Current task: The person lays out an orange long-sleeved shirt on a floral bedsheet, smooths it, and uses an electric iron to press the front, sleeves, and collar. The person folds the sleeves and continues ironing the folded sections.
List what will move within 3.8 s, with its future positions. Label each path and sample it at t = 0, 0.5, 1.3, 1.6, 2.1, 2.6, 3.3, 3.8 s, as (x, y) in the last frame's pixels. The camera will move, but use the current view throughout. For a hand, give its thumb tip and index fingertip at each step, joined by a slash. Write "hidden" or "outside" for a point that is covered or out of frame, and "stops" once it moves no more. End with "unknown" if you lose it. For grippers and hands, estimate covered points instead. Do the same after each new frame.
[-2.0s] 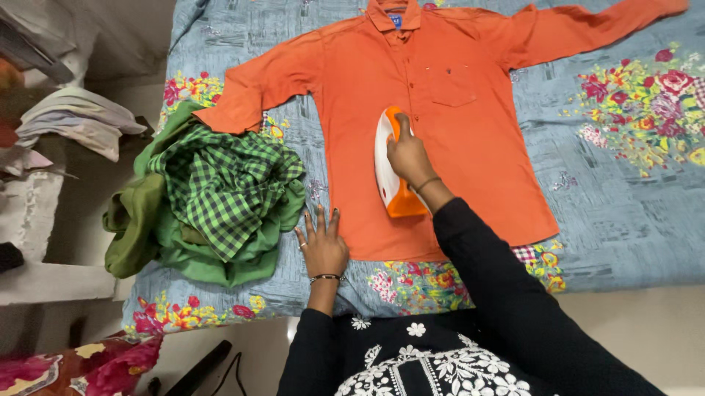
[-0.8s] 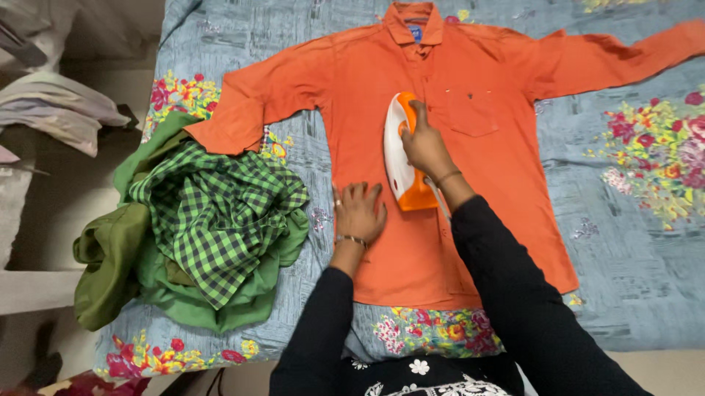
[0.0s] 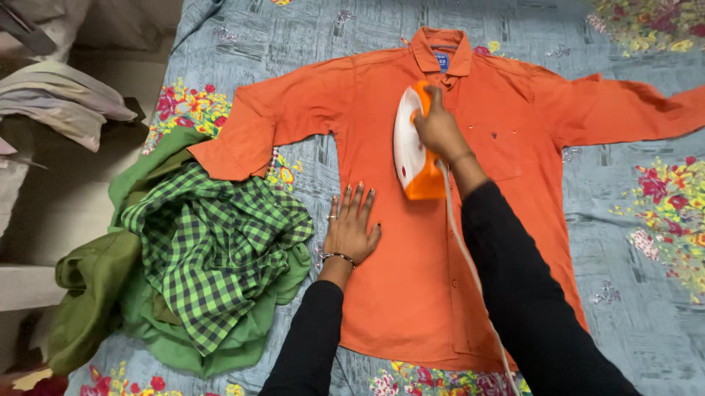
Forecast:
orange and white electric iron: (418, 141) (402, 137) (381, 121) (378, 139) (359, 106) (361, 124) (383, 117) (407, 130)
left hand: (378, 225)/(371, 191) (379, 227)/(366, 193) (378, 227)/(355, 190) stops
right hand: (418, 113)/(429, 88) (398, 105)/(410, 79) (373, 91)/(382, 67) (370, 108)/(380, 81) (352, 77)/(358, 54) (352, 95)/(360, 70) (377, 87)/(384, 64) (404, 99)/(411, 77)

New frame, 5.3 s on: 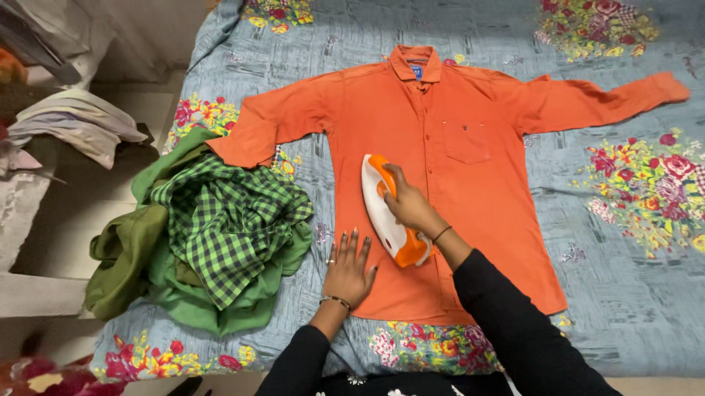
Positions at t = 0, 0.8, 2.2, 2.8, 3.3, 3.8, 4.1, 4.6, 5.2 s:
orange and white electric iron: (392, 211) (375, 216) (370, 270) (394, 237) (409, 215) (413, 223) (413, 278) (388, 272) (377, 299)
left hand: (374, 265)/(365, 235) (369, 265)/(342, 234) (308, 271)/(306, 238) (375, 243)/(366, 224) (377, 251)/(368, 228) (371, 245)/(365, 226) (350, 244)/(350, 226) (321, 259)/(326, 237) (297, 268)/(312, 247)
right hand: (386, 191)/(388, 166) (365, 198)/(367, 172) (364, 250)/(373, 221) (391, 216)/(403, 191) (407, 185)/(422, 163) (411, 204)/(425, 181) (408, 251)/(418, 226) (379, 249)/(390, 219) (365, 280)/(367, 246)

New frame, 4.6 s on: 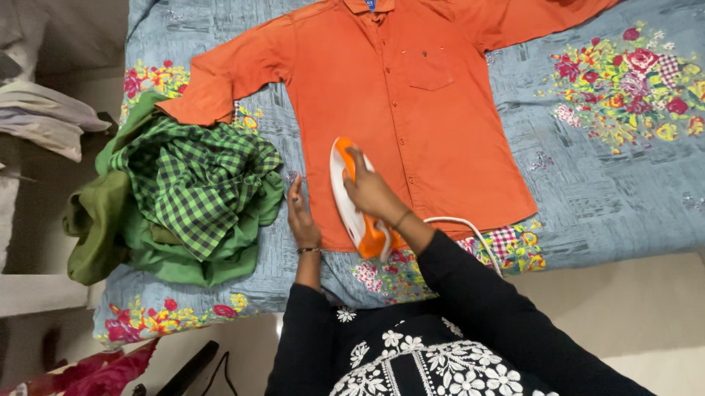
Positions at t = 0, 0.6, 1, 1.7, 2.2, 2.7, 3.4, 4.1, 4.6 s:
orange and white electric iron: (356, 198) (347, 222) (425, 213) (432, 140) (440, 139) (447, 174) (472, 165) (503, 177) (511, 168)
left hand: (293, 197)/(297, 178) (272, 210)/(286, 192) (331, 177)/(335, 164) (412, 220)/(419, 205) (440, 267)/(454, 258) (417, 172)/(414, 147) (416, 179)/(415, 154) (414, 177)/(415, 154) (422, 177)/(419, 156)
right hand: (343, 176)/(351, 146) (333, 206)/(330, 174) (426, 188)/(428, 152) (428, 117)/(437, 90) (441, 117)/(449, 92) (444, 146)/(456, 120) (474, 139)/(492, 115) (504, 156)/(520, 127) (516, 140)/(535, 118)

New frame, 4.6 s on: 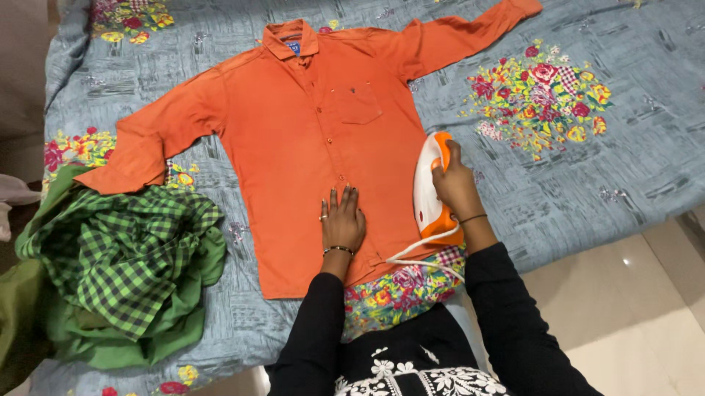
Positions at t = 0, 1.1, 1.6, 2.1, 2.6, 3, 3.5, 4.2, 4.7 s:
orange and white electric iron: (436, 189) (377, 157) (338, 100) (342, 104) (330, 85) (334, 77) (364, 99) (382, 95) (371, 77)
left hand: (358, 210)/(352, 189) (334, 143)/(322, 124) (327, 143)/(318, 121) (321, 129)/(313, 104) (321, 135)/(313, 110) stops
right hand: (434, 163)/(448, 140) (375, 138)/(377, 109) (326, 76)/(329, 54) (333, 89)/(330, 67) (319, 66)/(319, 45) (323, 53)/(326, 32) (357, 78)/(359, 54) (379, 71)/(383, 48) (364, 57)/(365, 33)

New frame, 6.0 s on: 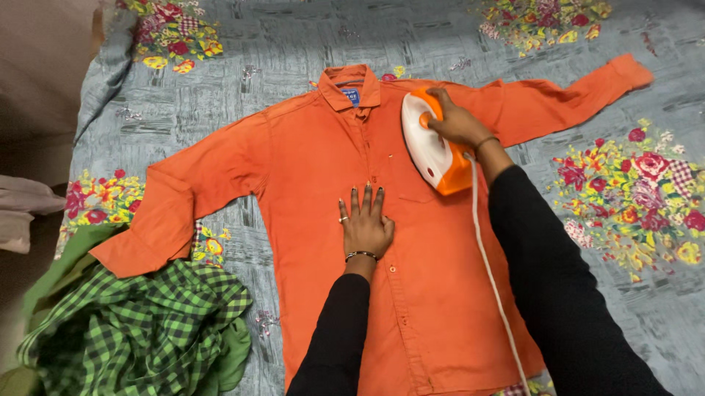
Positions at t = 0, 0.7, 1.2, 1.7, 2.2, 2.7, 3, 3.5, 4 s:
orange and white electric iron: (433, 141) (416, 135) (404, 132) (401, 155) (399, 143) (466, 167) (445, 172) (456, 135) (562, 223)
right hand: (425, 120)/(430, 89) (409, 116)/(411, 84) (398, 111)/(401, 82) (398, 137)/(399, 105) (389, 118)/(393, 89) (463, 138)/(472, 106) (433, 153)/(432, 120) (446, 112)/(454, 77) (575, 206)/(573, 183)

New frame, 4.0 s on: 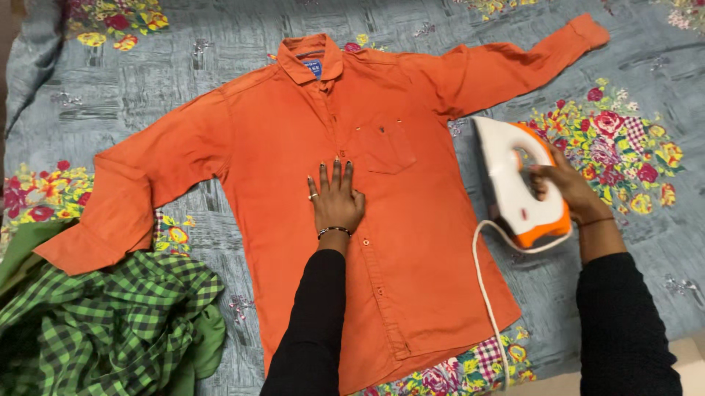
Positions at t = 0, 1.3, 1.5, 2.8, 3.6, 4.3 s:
orange and white electric iron: (522, 185) (534, 183) (534, 183) (469, 150) (374, 86) (361, 113)
right hand: (534, 169)/(532, 148) (384, 85)/(385, 67) (385, 77)/(387, 60) (479, 133)/(479, 124) (373, 65)/(390, 53) (341, 100)/(369, 94)

